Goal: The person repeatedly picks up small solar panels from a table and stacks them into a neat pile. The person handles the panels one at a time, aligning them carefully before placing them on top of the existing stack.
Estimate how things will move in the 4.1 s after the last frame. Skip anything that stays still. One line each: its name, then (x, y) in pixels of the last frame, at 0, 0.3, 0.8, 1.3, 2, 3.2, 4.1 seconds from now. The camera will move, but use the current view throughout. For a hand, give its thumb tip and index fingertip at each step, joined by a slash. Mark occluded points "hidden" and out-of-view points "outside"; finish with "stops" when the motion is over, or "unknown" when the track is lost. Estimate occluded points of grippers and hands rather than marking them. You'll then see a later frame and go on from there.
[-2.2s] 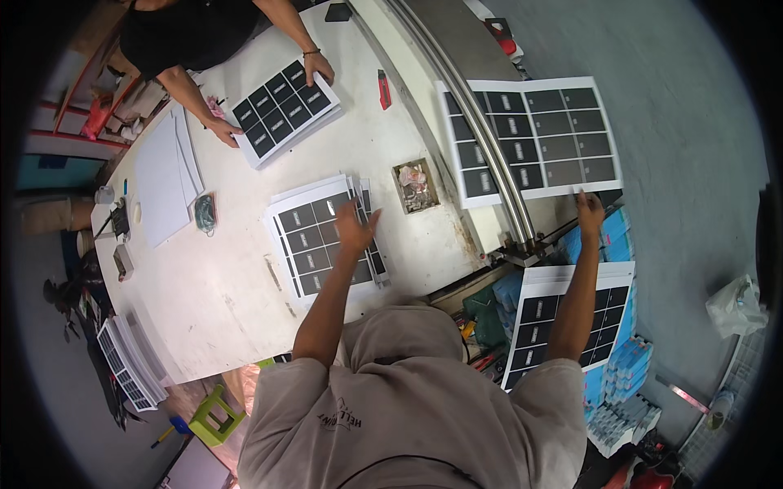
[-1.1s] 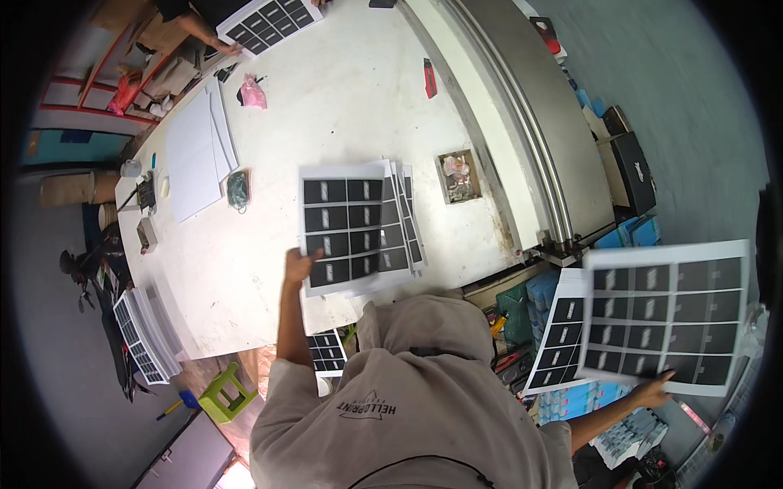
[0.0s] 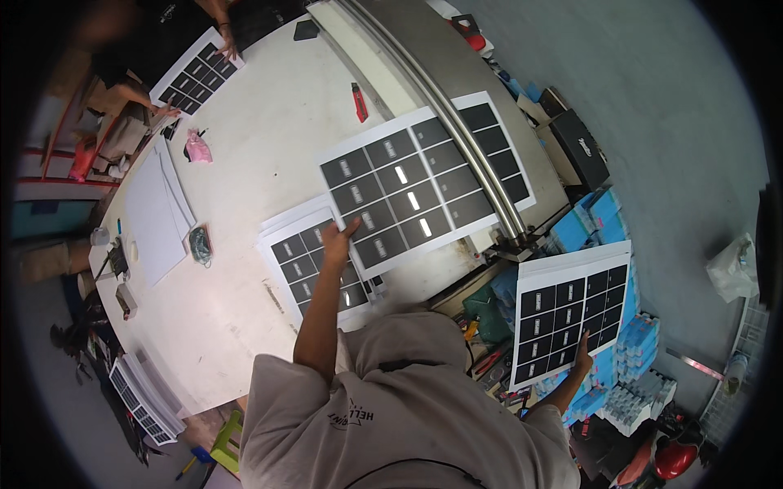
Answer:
black-grid printed sheet: (426, 180) (317, 241) (319, 269) (320, 262) (320, 262) hidden hidden
black-grid printed sheet: (575, 318) (574, 315) (625, 289) (595, 112) (586, 98) (261, 278) (319, 266)
black-grid printed sheet: hidden hidden hidden hidden hidden (645, 122) (550, 120)
left hand: (358, 220)/(356, 220) (246, 287)/(238, 279) (303, 283)/(278, 284) (343, 268)/(297, 255) (355, 258)/(318, 240) (225, 327)/(208, 311) (358, 251)/(317, 231)
right hand: (586, 332)/(586, 354) (583, 329)/(582, 359) (659, 344)/(657, 351) (639, 152)/(648, 163) (641, 136)/(645, 148) (691, 194)/(682, 203) (588, 161)/(584, 164)

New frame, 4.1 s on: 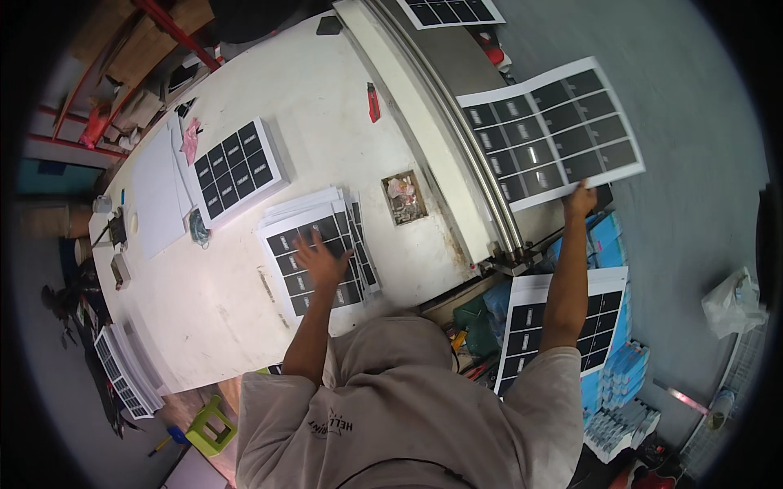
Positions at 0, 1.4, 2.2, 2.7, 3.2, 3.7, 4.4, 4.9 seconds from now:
black-grid printed sheet: (548, 134) (311, 271) (307, 268) hidden hidden hidden hidden hidden
black-grid printed sheet: hidden (614, 324) (465, 160) (311, 230) (297, 269) (297, 267) hidden hidden
black-grid printed sheet: hidden hidden (666, 168) (662, 195) (645, 125) (504, 151) (324, 234) (300, 283)
black-grid printed sheet: hidden hidden hidden (556, 321) (556, 321) (556, 321) (558, 330) (573, 337)
left hand: (350, 253)/(312, 229) (307, 287)/(265, 285) (401, 202)/(391, 204) (254, 276)/(242, 277) (288, 282)/(251, 282) (349, 250)/(319, 228) (252, 282)/(243, 274) (285, 300)/(280, 298)
right hand: (584, 177)/(580, 180) (633, 373)/(633, 382) (677, 236)/(666, 236) (684, 259)/(671, 256) (678, 194)/(674, 200) (555, 185)/(552, 198) (572, 344)/(572, 375) (603, 359)/(615, 371)

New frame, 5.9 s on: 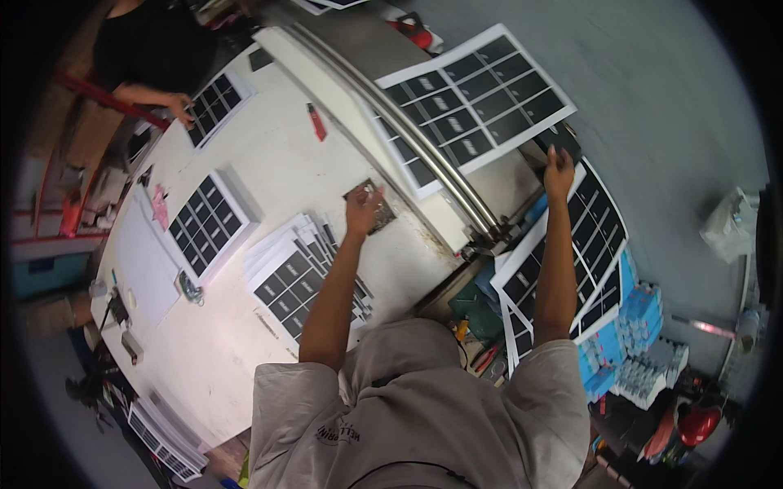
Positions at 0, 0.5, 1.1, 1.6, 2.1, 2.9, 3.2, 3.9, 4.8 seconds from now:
black-grid printed sheet: (471, 108) (373, 179) (256, 298) (307, 278) (301, 282) hidden hidden hidden hidden
black-grid printed sheet: (565, 251) (566, 267) (642, 206) (510, 89) (389, 168) (247, 292) (304, 290) (307, 282) (307, 282)
black-grid printed sheet: hidden hidden (553, 296) (553, 296) (577, 273) (587, 286) (604, 282) (519, 207) (550, 77)
left hand: (379, 188)/(362, 185) (296, 234)/(295, 234) (226, 343)/(225, 338) (325, 288)/(280, 293) (356, 218)/(352, 220) (248, 334)/(244, 330) (307, 309)/(280, 316) (324, 288)/(281, 284) (360, 220)/(328, 206)
right hand: (550, 149)/(560, 151) (587, 294)/(602, 312) (668, 268)/(672, 277) (545, 131)/(542, 131) (590, 282)/(607, 307) (604, 322)/(603, 341) (661, 325)/(664, 334) (583, 232)/(603, 237) (558, 135)/(557, 136)

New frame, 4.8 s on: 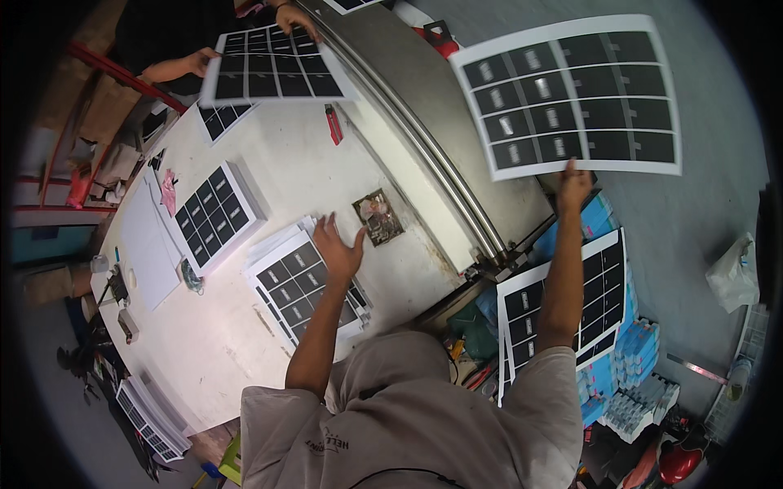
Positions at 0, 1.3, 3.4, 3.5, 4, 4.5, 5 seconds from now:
black-grid printed sheet: (569, 100) (241, 305) (311, 319) (311, 319) hidden hidden hidden
black-grid printed sheet: hidden (571, 320) (352, 207) (302, 232) (274, 305) (314, 291) (311, 292)
left hand: (363, 230)/(332, 214) (211, 334)/(205, 328) (286, 266)/(285, 259) (240, 294)/(240, 287) (258, 345)/(258, 341) (308, 324)/(288, 328) (301, 323)/(277, 325)
right hand: (571, 160)/(570, 160) (591, 340)/(580, 355) (595, 329)/(602, 348) (593, 287)/(610, 297) (425, 238)/(438, 225) (302, 279)/(307, 243) (306, 278)/(309, 244)

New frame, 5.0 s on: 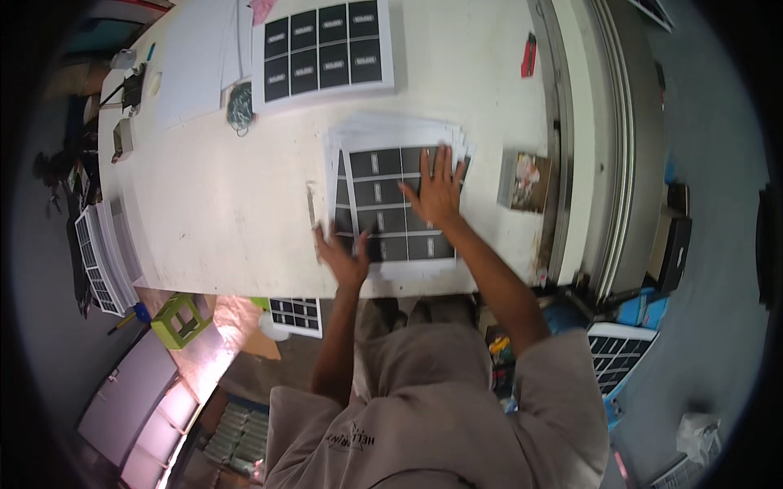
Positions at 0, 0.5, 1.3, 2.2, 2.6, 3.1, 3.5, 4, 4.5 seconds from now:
black-grid printed sheet: (399, 204) (407, 203) (405, 204) (402, 205) (387, 212) (363, 221) (346, 259) hidden hidden
stack of folded printed sheets: (396, 196) (396, 196) (396, 196) (401, 195) (388, 202) (370, 216) (347, 246) (349, 272) (336, 304)
left hand: (363, 232)/(331, 219) (288, 304)/(304, 293) (290, 277)/(306, 273) (353, 215)/(315, 205) (341, 215)/(306, 201) (318, 211)/(283, 193) (278, 253)/(280, 197) (314, 311)/(339, 270) (338, 306)/(346, 269)
right hand: (402, 186)/(430, 151) (397, 228)/(422, 196) (433, 194)/(470, 201) (433, 210)/(452, 195) (424, 216)/(431, 208) (384, 246)/(394, 222) (381, 292)/(384, 264) (370, 286)/(374, 276) (330, 332)/(336, 285)

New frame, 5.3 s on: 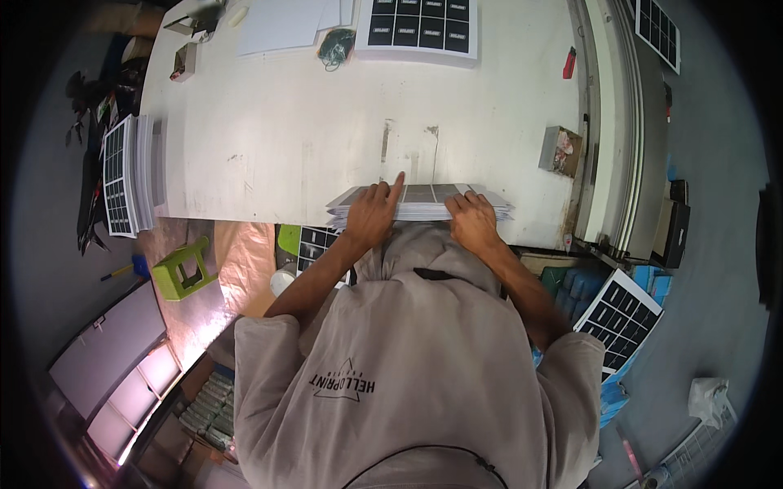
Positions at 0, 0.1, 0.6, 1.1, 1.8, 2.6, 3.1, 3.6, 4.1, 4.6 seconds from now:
stack of folded printed sheets: (420, 203) (423, 208) (434, 208) (433, 220) (432, 220) (431, 220) (431, 224) stops
left hand: (387, 222)/(399, 180) (396, 228)/(399, 185) (422, 211)/(409, 167) (320, 184)/(339, 179) (349, 175)/(376, 173) (348, 191)/(376, 185) (367, 197)/(374, 187) (366, 198)/(373, 198) (368, 239)/(369, 200) (372, 229)/(369, 197)
right hand: (451, 231)/(449, 213) (452, 233)/(454, 210) (444, 227)/(463, 189) (537, 203)/(515, 196) (516, 202)/(488, 195) (524, 207)/(494, 195) (510, 198)/(485, 202) (500, 219)/(485, 225) (480, 260)/(490, 222) (480, 254)/(491, 223)

